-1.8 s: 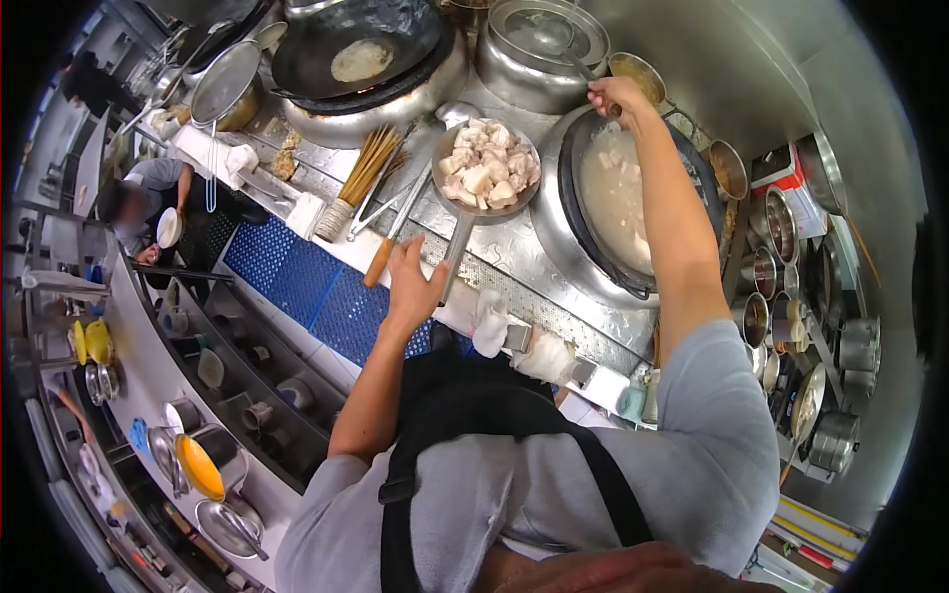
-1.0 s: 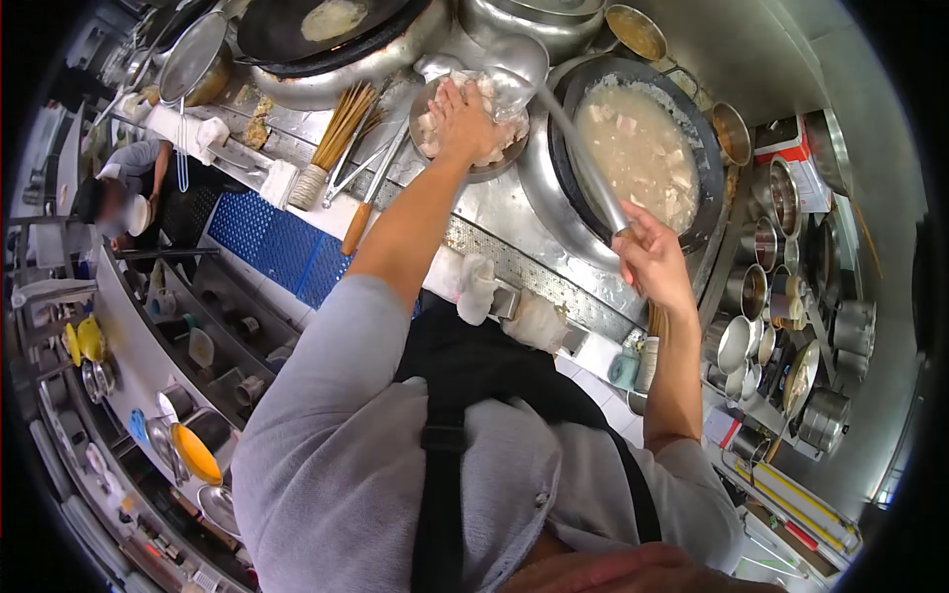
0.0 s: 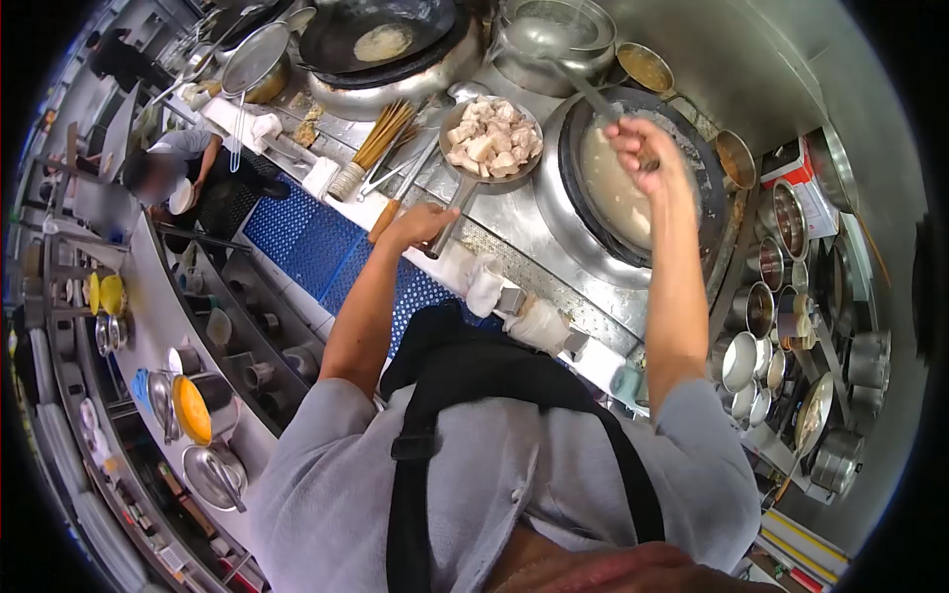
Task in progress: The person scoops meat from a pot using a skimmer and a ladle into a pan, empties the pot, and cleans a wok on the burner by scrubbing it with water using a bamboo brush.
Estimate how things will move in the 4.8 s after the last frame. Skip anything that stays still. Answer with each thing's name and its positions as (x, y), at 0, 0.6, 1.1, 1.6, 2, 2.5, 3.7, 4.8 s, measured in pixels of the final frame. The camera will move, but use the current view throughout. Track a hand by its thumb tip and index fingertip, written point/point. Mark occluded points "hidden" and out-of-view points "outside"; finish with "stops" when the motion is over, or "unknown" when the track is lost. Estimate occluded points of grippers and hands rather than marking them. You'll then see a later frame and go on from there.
perforated steel skimmer: (485, 153) (497, 167) (481, 59) (501, 137) (487, 163) (481, 164) stops
long steel ladle: (575, 80) (614, 167) (683, 283) (680, 282) (661, 289) stops
heap of pale meat chunks: (492, 136) (508, 155) (483, 56) (516, 125) (490, 150) (482, 151) stops
left hand: (454, 209)/(440, 217) (471, 234)/(468, 235) (456, 151)/(456, 149) (467, 211)/(469, 212) (461, 236)/(465, 240) (462, 230)/(464, 239) (461, 242)/(458, 242) (465, 241)/(460, 243)
right hand: (625, 121)/(623, 123) (609, 299)/(617, 273) (621, 368)/(631, 351) (616, 384)/(621, 374) (610, 377)/(623, 368) (601, 366)/(617, 361) (603, 368)/(613, 361) (603, 373)/(610, 365)

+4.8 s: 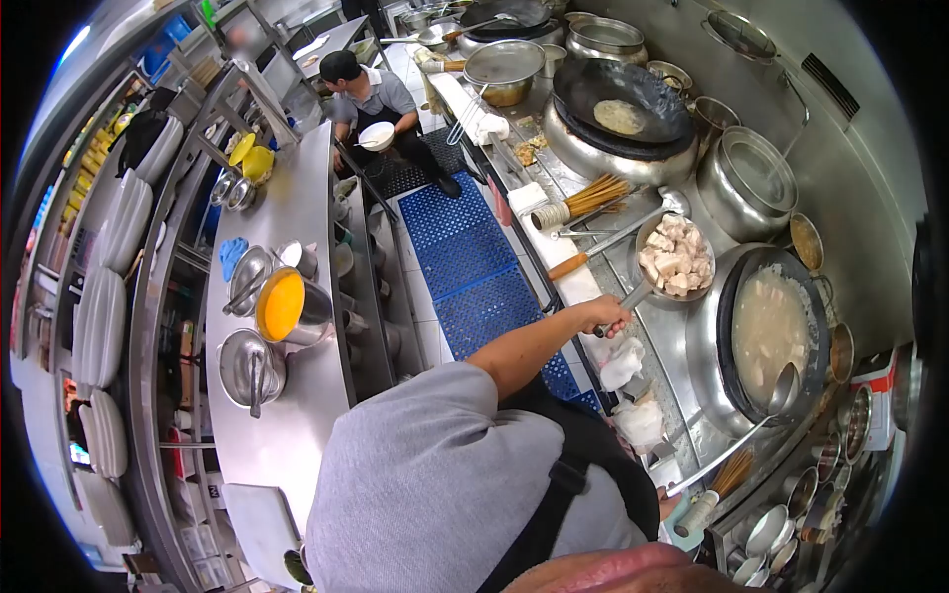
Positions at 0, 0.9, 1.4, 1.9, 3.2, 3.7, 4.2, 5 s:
perforated steel skimmer: (666, 267) (709, 239) (744, 480) outside hidden (840, 379) (659, 260) (657, 258)
long steel ladle: (746, 439) (771, 381) (700, 577) outside outside (788, 573) (782, 404) (809, 374)
small white cloth: (623, 363) (623, 363) (623, 363) (623, 363) (623, 363) (623, 363) (623, 363) (635, 349)
heap of pale meat chunks: (675, 255) (738, 241) (766, 496) outside hidden hidden hidden hidden
left hand: (631, 320)/(626, 319) (661, 316)/(654, 315) (663, 535)/(674, 525) outside unknown
right hand: (665, 489)/(672, 486) (721, 456)/(721, 442) outside outside outside outside (745, 445)/(756, 433) (777, 439)/(794, 418)

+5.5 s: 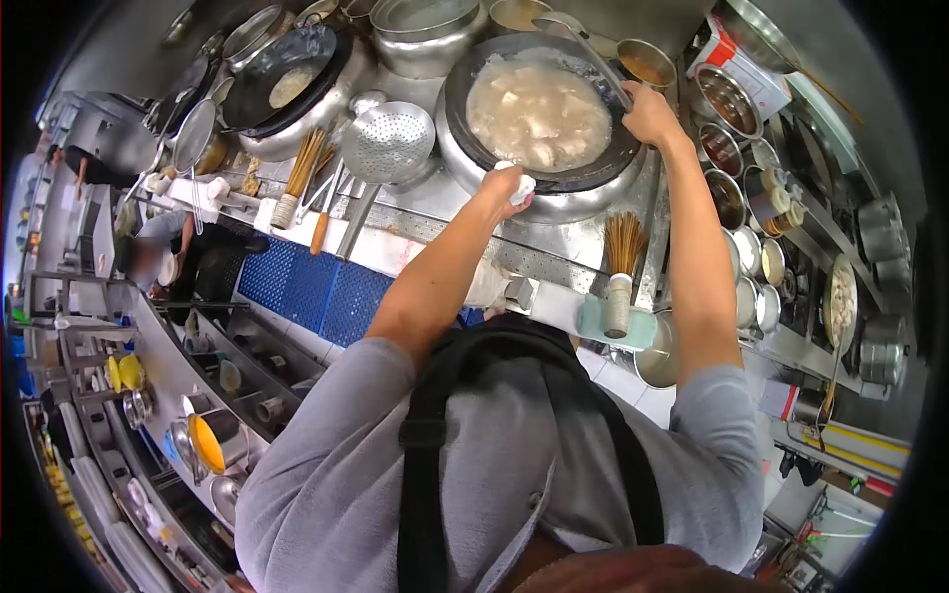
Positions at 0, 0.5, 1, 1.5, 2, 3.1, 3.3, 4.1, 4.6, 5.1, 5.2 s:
long steel ladle: (592, 56) (569, 53) (512, 55) (498, 49) (494, 46) (471, 36) (460, 31) outside outside outside (423, 10)
black wok with loop handles: (541, 111) (542, 113) (513, 121) (506, 119) (503, 117) (503, 100) (503, 96) (468, 61) (538, 104) stops
small white cloth: (517, 184) (520, 195) (492, 207) (484, 205) (477, 206) (458, 201) (454, 202) (448, 196) (507, 181) (464, 209) (440, 238)
smaller heap of meat chunks: (538, 119) (538, 120) (491, 132) (476, 127) (471, 128) (446, 123) (442, 124) (386, 143) stops
left hand: (520, 167)/(525, 171) (502, 184)/(508, 187) (458, 205)/(463, 206) (450, 208)/(457, 208) (444, 207)/(451, 206) (427, 197)/(438, 201) (424, 196)/(439, 199) (415, 187)/(436, 189) (499, 171)/(504, 171) (454, 198)/(451, 194) (428, 226)/(417, 213)
right hand: (633, 116)/(624, 85) (624, 124)/(617, 87) (590, 142)/(586, 94) (576, 129)/(565, 78) (572, 125)/(562, 76) (549, 101)/(536, 52) (543, 91)/(527, 45) outside (546, 29)/(549, 7) (459, 23)/(462, 20) (440, 34)/(442, 36)

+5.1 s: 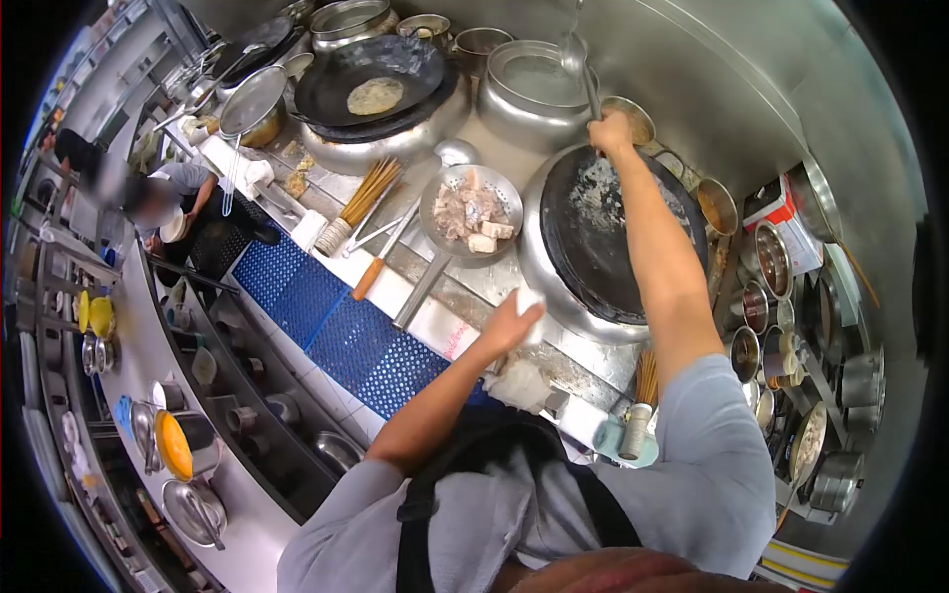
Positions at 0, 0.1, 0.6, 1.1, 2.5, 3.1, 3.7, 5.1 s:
perforated steel skimmer: (463, 224) (463, 224) (463, 224) (465, 227) (469, 214) (521, 184) (603, 220) (609, 220)
long steel ladle: (586, 79) (564, 91) (547, 135) (542, 189) (556, 124) (598, 104) (691, 221) (725, 261)
small white cloth: (529, 310) (495, 329) (477, 338) (465, 342) stops
smaller heap of meat chunks: (472, 212) (472, 212) (472, 212) (468, 214) (471, 201) (531, 172) (618, 217) (635, 228)
left hand: (540, 309)/(532, 299) (502, 326)/(491, 305) (482, 343)/(461, 298) (429, 300)/(426, 306) (434, 286)/(431, 288) (485, 287)/(477, 292) (585, 285)/(580, 288) (607, 290)/(606, 291)
right hand: (594, 123)/(595, 120) (571, 126)/(571, 128) (590, 163)/(589, 169) (584, 285)/(590, 253) (578, 197)/(586, 173) (639, 144)/(636, 147) (705, 327)/(715, 295) (711, 364)/(728, 334)

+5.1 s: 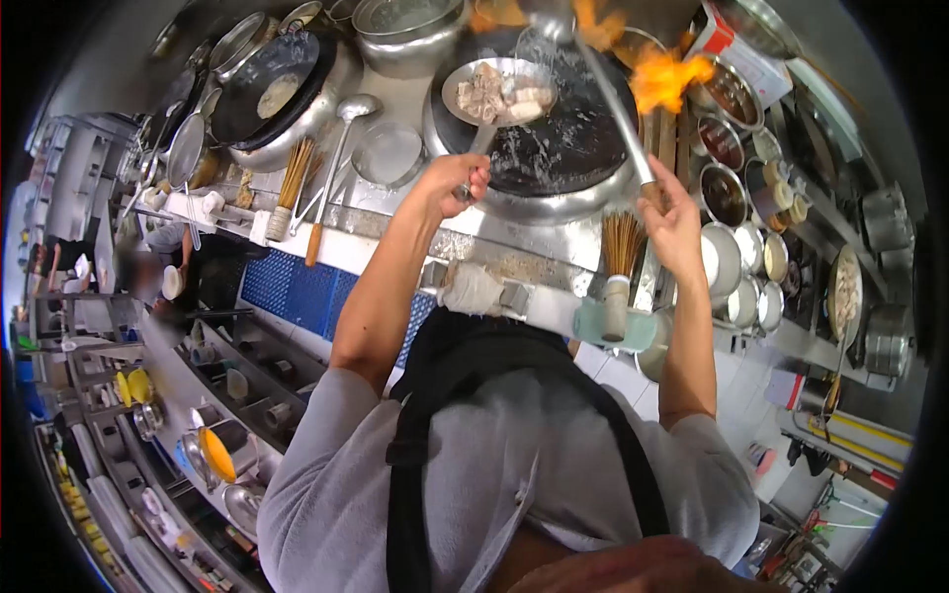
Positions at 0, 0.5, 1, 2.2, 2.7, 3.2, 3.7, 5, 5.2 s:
perforated steel skimmer: (497, 101) (478, 82) (501, 139) (721, 459) (850, 417) (880, 340) (888, 320) (414, 154) (335, 111)
long steel ladle: (602, 80) (713, 193) (685, 244) (678, 501) (825, 448) (866, 372) (865, 360) (717, 288) (645, 221)
smaller heap of meat chunks: (500, 93) (507, 97) (515, 100) (714, 410) (835, 377) (863, 294) (847, 294) stops
left hand: (486, 162)/(487, 164) (487, 67)/(503, 74) (484, 188)/(484, 193) (634, 468)/(635, 464) (813, 422)/(811, 416) (857, 340)/(856, 344) (864, 322)/(864, 308) (456, 255)/(450, 252) (374, 194)/(365, 193)
right hand: (641, 201)/(651, 161) (665, 296)/(672, 275) (626, 383)/(633, 358) (632, 568)/(638, 549) (795, 483)/(795, 476) (843, 389)/(842, 388) (843, 381)/(847, 376) (692, 421)/(687, 382) (642, 381)/(640, 335)

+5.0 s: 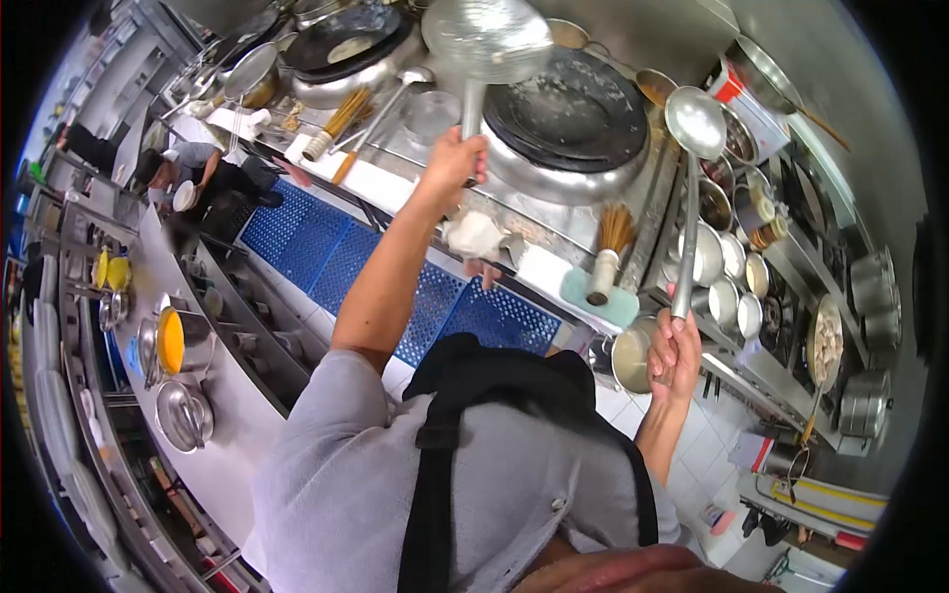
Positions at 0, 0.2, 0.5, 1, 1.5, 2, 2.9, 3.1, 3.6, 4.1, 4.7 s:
perforated steel skimmer: (485, 53) (423, 43) (455, 52) (422, 52) (426, 34) (411, 27) (416, 119) (415, 118) (418, 113) stops
long steel ladle: (692, 190) (643, 139) (574, 41) (496, 15) (479, 27) (473, 11) (547, 54) (571, 101) (660, 221) (658, 189) (658, 189)
bamboo wok brush: (609, 252) (609, 252) (609, 252) (609, 252) (609, 252) (609, 252) (609, 252) (609, 252) (609, 252) (599, 127) (541, 75)
left hand: (489, 139)/(483, 140) (426, 112)/(417, 112) (434, 100)/(425, 92) (414, 95)/(415, 99) (396, 56)/(397, 61) (364, 71)/(359, 56) (390, 172)/(389, 168) (389, 172)/(386, 165) (395, 142)/(386, 127) (512, 123)/(518, 120) (542, 147)/(534, 151)
right hand: (680, 319)/(672, 288) (631, 257)/(629, 229) (578, 112)/(581, 99) (499, 33)/(501, 37) (480, 27)/(481, 29) (483, 28)/(486, 26) (540, 58)/(539, 64) (559, 124)/(574, 122) (625, 292)/(645, 272) (602, 158)/(620, 141) (553, 85)/(557, 83)

